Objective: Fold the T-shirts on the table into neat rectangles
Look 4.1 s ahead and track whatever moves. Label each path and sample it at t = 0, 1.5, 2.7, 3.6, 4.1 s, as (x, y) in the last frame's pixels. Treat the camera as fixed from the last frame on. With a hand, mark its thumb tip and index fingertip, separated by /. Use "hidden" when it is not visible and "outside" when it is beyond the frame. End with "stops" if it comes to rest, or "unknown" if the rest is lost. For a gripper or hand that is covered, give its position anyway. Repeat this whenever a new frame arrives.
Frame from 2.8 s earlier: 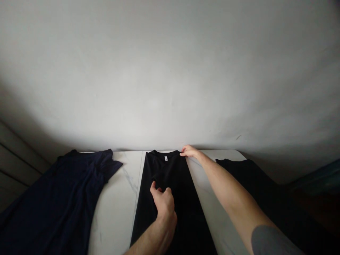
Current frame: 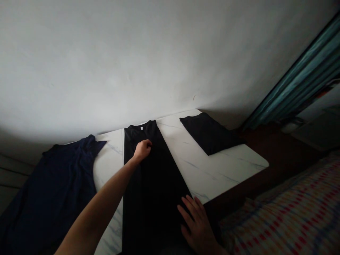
left hand: (148, 147)/(152, 145) (164, 185)/(165, 171) (175, 239)/(175, 228) (176, 235)/(175, 238) (145, 229)/(148, 213)
right hand: (187, 220)/(177, 207) (196, 222)/(192, 215) (194, 221)/(188, 223) (190, 216)/(183, 209) (167, 220)/(158, 193)

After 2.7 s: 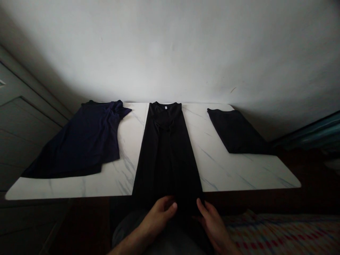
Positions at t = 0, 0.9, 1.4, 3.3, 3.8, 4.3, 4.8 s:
black T-shirt with white neck label: (167, 159) (167, 158) (167, 158) hidden (167, 168) (165, 147) (165, 147)
left hand: (178, 204)/(177, 198) (177, 203)/(174, 205) (154, 186)/(159, 176) unknown
right hand: (198, 198)/(189, 200) (196, 193)/(189, 186) (172, 189)/(170, 165) unknown

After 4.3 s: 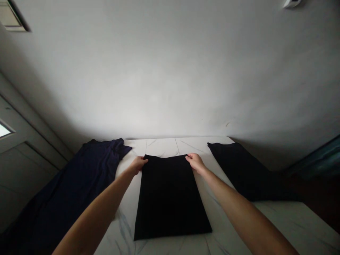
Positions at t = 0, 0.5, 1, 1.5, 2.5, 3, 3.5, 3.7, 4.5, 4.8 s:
left hand: (153, 159)/(150, 162) (153, 158)/(152, 161) (146, 157)/(148, 152) (162, 166)/(161, 156) (166, 182)/(165, 171) (166, 197)/(166, 183) (123, 230)/(125, 226) (140, 237)/(138, 236) (144, 233)/(137, 247) (143, 235)/(136, 251)
right hand: (185, 157)/(184, 159) (183, 155)/(182, 157) (184, 155)/(185, 153) (176, 159)/(173, 153) (165, 181)/(167, 168) (167, 193)/(168, 177) (207, 213)/(208, 203) (209, 231)/(209, 229) (204, 229)/(209, 240) (205, 229)/(208, 240)

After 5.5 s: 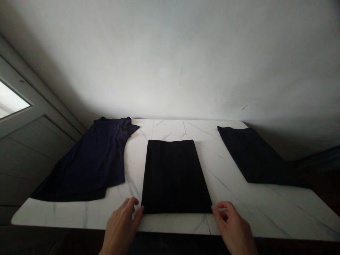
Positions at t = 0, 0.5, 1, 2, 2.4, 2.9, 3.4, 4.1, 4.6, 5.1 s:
left hand: (140, 205)/(139, 207) (170, 187)/(170, 171) (150, 178)/(146, 165) (166, 153)/(166, 143) (162, 149)/(162, 140) (163, 154)/(163, 143) (162, 167)/(161, 155) (149, 199)/(151, 182) (156, 229)/(158, 205) (158, 228)/(159, 206)
right hand: (213, 205)/(216, 209) (175, 189)/(179, 171) (198, 195)/(206, 177) (172, 151)/(175, 141) (179, 147)/(183, 138) (176, 150)/(181, 140) (176, 167)/(181, 154) (198, 198)/(205, 180) (190, 201)/(192, 180) (145, 169)/(142, 156)

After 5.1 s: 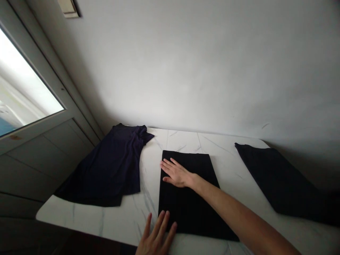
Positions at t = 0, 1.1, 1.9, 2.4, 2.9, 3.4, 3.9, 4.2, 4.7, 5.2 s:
black T-shirt with white neck label: (191, 196) (191, 196) (191, 196) (191, 196) (190, 193) (189, 190) (229, 220) (314, 213) (298, 185) (306, 183)
left hand: (175, 250)/(176, 224) (181, 171)/(180, 160) (169, 157)/(165, 150) (162, 193)/(160, 189) (174, 183)/(170, 185) (172, 171)/(171, 172) (211, 184)/(206, 172) (275, 168)/(265, 156) (272, 173)/(259, 163) (280, 185)/(248, 163)
right hand: (162, 181)/(158, 166) (199, 158)/(201, 150) (211, 184)/(214, 171) (236, 213)/(231, 205) (214, 198)/(213, 196) (209, 175)/(207, 177) (244, 195)/(234, 184) (331, 181)/(315, 169) (313, 175)/(312, 178) (332, 192)/(325, 193)

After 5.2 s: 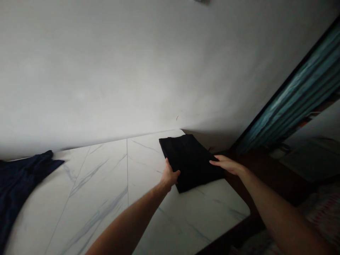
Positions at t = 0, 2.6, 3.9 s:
black T-shirt with white neck label: (190, 164) (122, 173) (122, 173)
navy blue T-shirt: (15, 188) (15, 188) outside
left hand: (182, 170)/(166, 158) outside outside
right hand: (208, 162)/(207, 163) (134, 160)/(133, 157) (85, 143)/(78, 144)

